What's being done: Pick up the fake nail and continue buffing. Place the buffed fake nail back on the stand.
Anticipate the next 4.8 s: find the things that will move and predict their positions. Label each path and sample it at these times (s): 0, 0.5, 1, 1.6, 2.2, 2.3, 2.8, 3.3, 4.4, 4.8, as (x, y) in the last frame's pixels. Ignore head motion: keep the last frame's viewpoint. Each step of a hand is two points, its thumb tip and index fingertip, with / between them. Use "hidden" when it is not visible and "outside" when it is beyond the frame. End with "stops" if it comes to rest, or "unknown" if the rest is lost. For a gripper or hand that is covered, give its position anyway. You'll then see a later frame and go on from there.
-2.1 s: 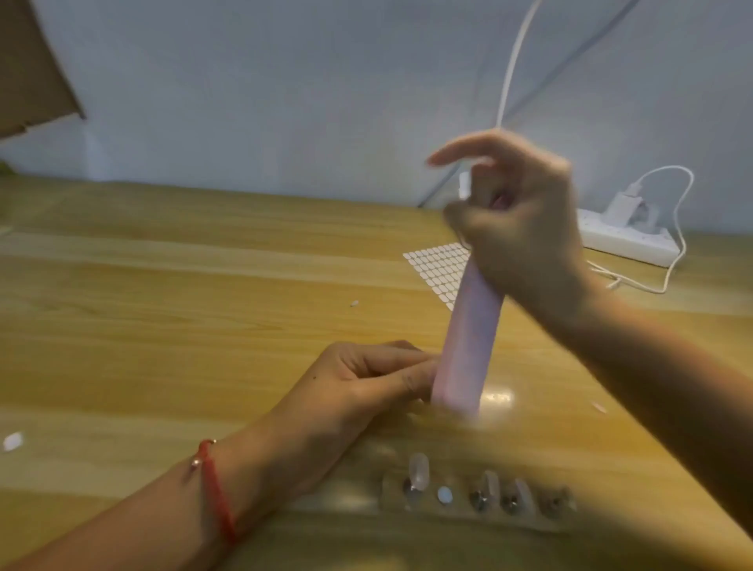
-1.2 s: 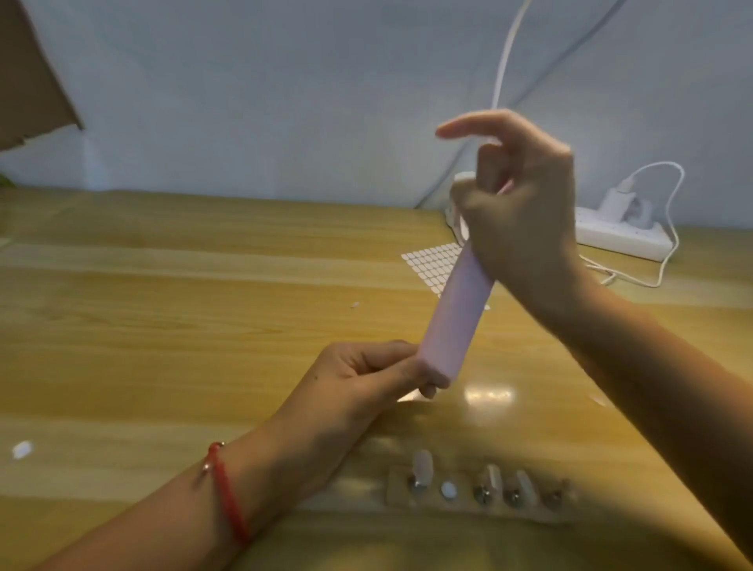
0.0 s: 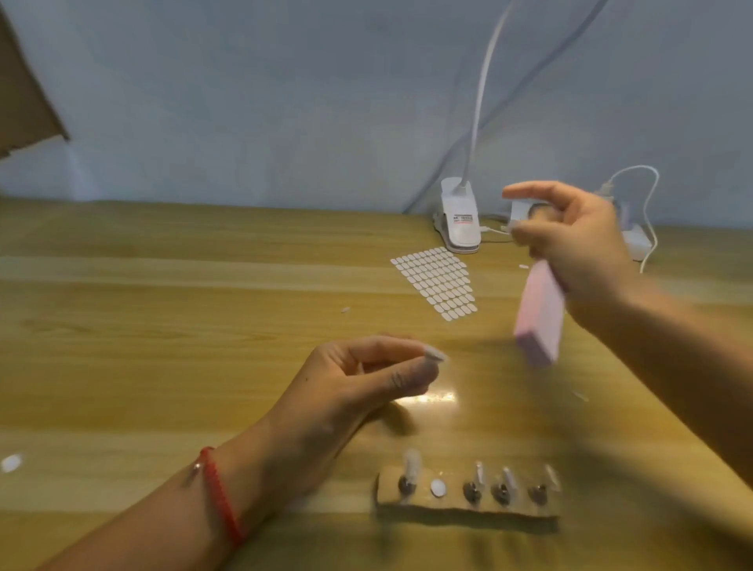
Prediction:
pink nail buffer block: (542, 300) (484, 339) (449, 405) (447, 394) (450, 372) (467, 306) (442, 384) (433, 368) (555, 385) (555, 385)
fake nail on metal holder: (433, 354) (444, 364) hidden hidden hidden hidden hidden hidden (395, 338) (420, 348)
left hand: (437, 378)/(441, 365) (450, 377)/(463, 360) (447, 370)/(468, 377) (446, 378)/(460, 378) (439, 375)/(458, 369) (437, 375)/(449, 363) (430, 372)/(453, 370) (442, 389)/(447, 371) (380, 343)/(407, 343) (423, 365)/(424, 349)
right hand: (511, 227)/(499, 185) (478, 225)/(459, 182) (420, 272)/(376, 231) (412, 276)/(364, 235) (424, 261)/(377, 220) (460, 213)/(426, 162) (413, 266)/(364, 217) (401, 249)/(368, 199) (613, 422)/(581, 372) (579, 400)/(549, 371)

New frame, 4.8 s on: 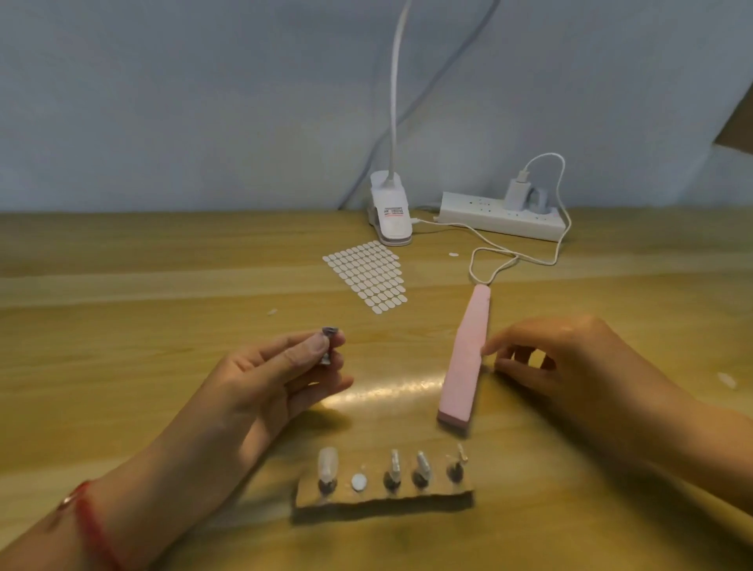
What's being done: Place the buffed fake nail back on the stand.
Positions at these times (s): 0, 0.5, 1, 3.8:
fake nail on metal holder: (328, 345) (349, 345) (356, 360) hidden
left hand: (322, 362)/(341, 345) (343, 377)/(352, 349) (349, 374)/(366, 360) unknown
right hand: (497, 378)/(469, 353) (435, 334)/(422, 295) (375, 366)/(358, 334) unknown

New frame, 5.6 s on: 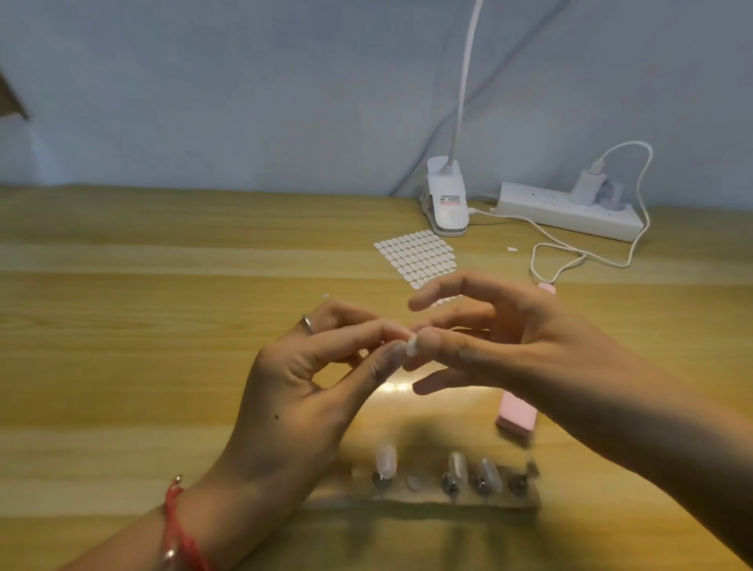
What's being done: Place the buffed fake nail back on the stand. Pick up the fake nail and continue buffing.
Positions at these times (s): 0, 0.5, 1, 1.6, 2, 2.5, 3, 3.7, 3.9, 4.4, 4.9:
pink nail buffer block: (519, 409) (519, 409) (519, 409) (519, 409) (519, 409) (519, 409) (519, 409) (463, 325) (461, 329) (416, 356) (425, 357)
fake nail on metal holder: (412, 346) (410, 370) (414, 361) (428, 372) (423, 463) (416, 472) stops
fake nail on metal holder: (454, 473) (454, 473) (454, 473) (454, 473) (454, 473) (451, 482) (418, 351) hidden hidden hidden hidden
right hand: (426, 348)/(404, 318) (419, 366)/(393, 290) (423, 358)/(398, 270) (433, 401)/(409, 353) (397, 497)/(383, 455) (432, 505)/(416, 470) (399, 394)/(410, 329) (487, 340)/(447, 285) (472, 355)/(433, 310) (459, 362)/(413, 325) (462, 364)/(419, 326)

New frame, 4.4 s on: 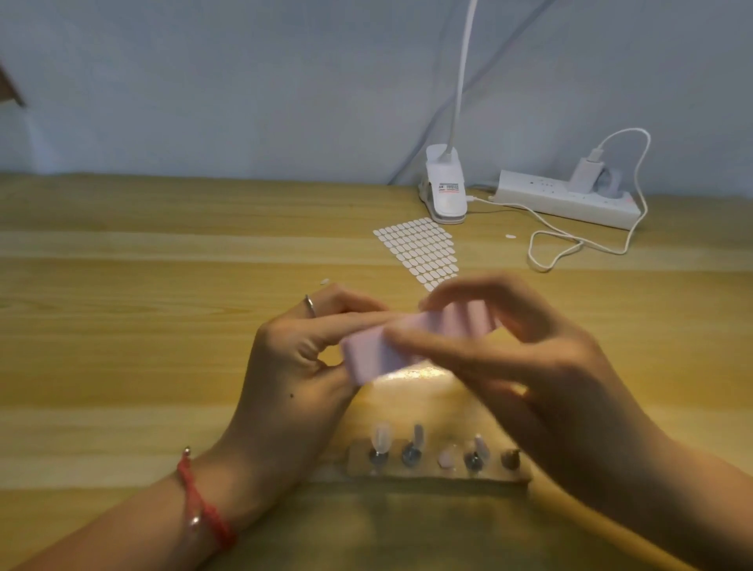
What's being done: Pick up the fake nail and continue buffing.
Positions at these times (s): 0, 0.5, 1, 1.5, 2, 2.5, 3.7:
pink nail buffer block: (414, 336) (423, 337) (452, 314) (452, 319) (518, 261) (438, 300) (427, 287)
left hand: (413, 340)/(421, 307) (428, 347)/(427, 316) (427, 342)/(423, 313) (429, 345)/(428, 323) (433, 352)/(446, 338) (401, 346)/(435, 340) (405, 347)/(424, 332)
right hand: (455, 340)/(411, 304) (459, 343)/(417, 305) (462, 340)/(428, 298) (465, 343)/(422, 302) (525, 283)/(512, 217) outside (430, 335)/(391, 322)

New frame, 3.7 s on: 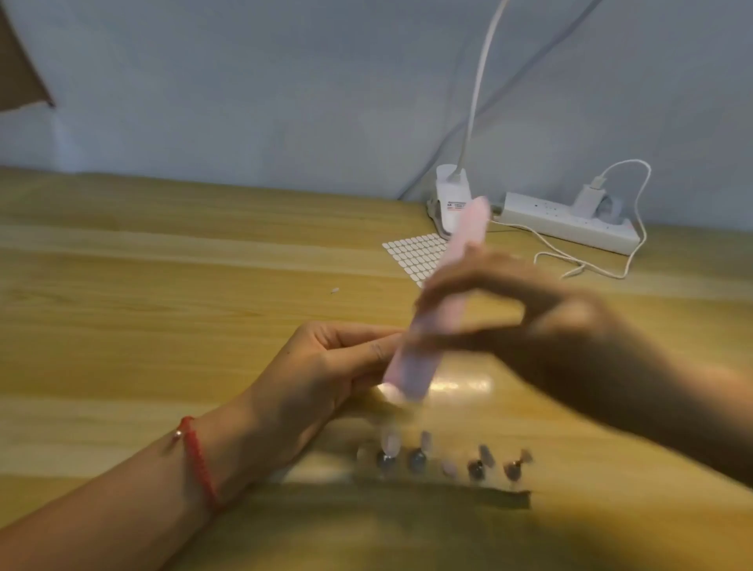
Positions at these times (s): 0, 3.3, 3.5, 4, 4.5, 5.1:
pink nail buffer block: (441, 300) (452, 270) (455, 265) (425, 302) (430, 311) (421, 319)
left hand: (417, 356)/(435, 343) (411, 365)/(421, 342) (412, 359)/(418, 334) (414, 358)/(420, 331) (409, 339)/(423, 321) (399, 327)/(413, 315)
right hand: (441, 346)/(404, 331) (444, 321)/(403, 310) (454, 297)/(416, 284) (427, 330)/(389, 323) (448, 319)/(407, 298) (432, 338)/(389, 328)

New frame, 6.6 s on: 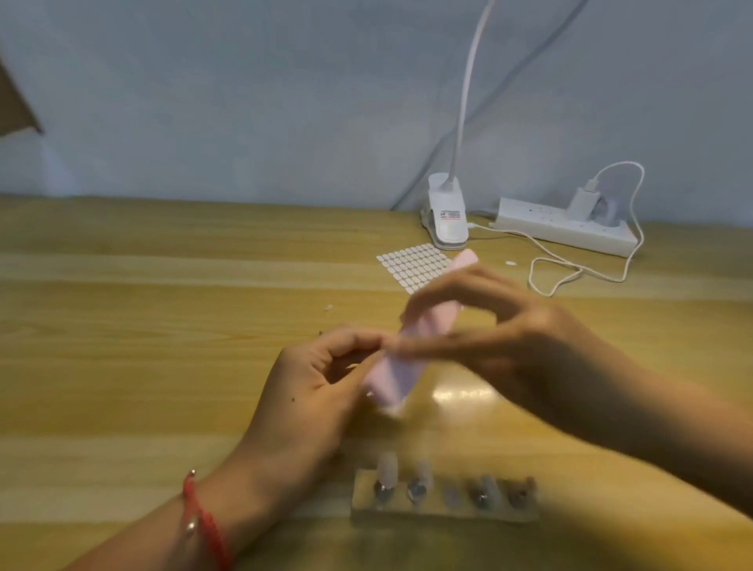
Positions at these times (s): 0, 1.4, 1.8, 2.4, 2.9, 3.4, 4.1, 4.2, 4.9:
pink nail buffer block: (421, 330) (393, 354) (407, 317) (418, 366) (429, 336) (414, 328) (520, 355) stops
fake nail on metal holder: hidden hidden hidden hidden hidden hidden (414, 347) (415, 350) (438, 350)
left hand: (399, 364)/(416, 345) (413, 363)/(412, 329) (387, 350)/(407, 322) (400, 362)/(417, 345) (399, 366)/(417, 342) (396, 353)/(418, 333) (404, 363)/(414, 334) (404, 364)/(415, 340) (405, 365)/(411, 356)
right hand: (432, 350)/(385, 349) (416, 356)/(367, 357) (418, 328)/(387, 312) (429, 379)/(378, 388) (439, 383)/(383, 380) (430, 348)/(381, 334) (441, 385)/(418, 299) (426, 394)/(405, 293) (453, 355)/(445, 292)

